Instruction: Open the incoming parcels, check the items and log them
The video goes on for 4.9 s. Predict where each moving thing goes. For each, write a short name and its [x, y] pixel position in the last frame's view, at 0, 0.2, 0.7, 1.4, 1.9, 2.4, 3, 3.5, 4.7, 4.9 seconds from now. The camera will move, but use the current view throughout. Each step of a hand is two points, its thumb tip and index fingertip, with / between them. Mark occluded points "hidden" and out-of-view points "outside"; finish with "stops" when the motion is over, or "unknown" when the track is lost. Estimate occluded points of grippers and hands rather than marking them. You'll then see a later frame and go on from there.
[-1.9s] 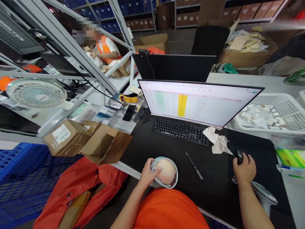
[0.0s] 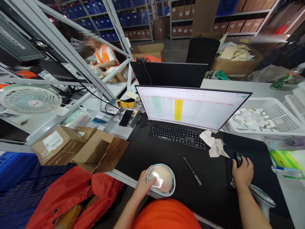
black computer mouse: [239, 159] [238, 158] [239, 159] [239, 157] [236, 158] [233, 155] stops
left hand: [155, 177]/[152, 166] [157, 177]/[155, 165] [157, 178]/[156, 165] [152, 171]/[151, 166] [152, 162]/[152, 162] [157, 142]/[157, 135] [158, 141]/[157, 134] stops
right hand: [233, 159]/[242, 156] [234, 159]/[242, 156] [234, 159]/[242, 156] [235, 161]/[242, 155] [233, 158]/[238, 155] [232, 158]/[239, 154] [233, 160]/[239, 155] [233, 161]/[237, 155] [197, 142]/[195, 139] [199, 139]/[198, 137]

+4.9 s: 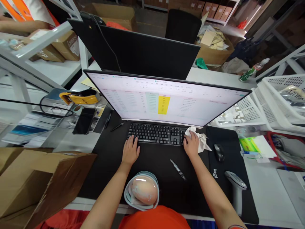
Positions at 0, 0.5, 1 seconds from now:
right hand: [186, 139]/[184, 136] [206, 147]/[211, 142] [214, 154]/[218, 149]

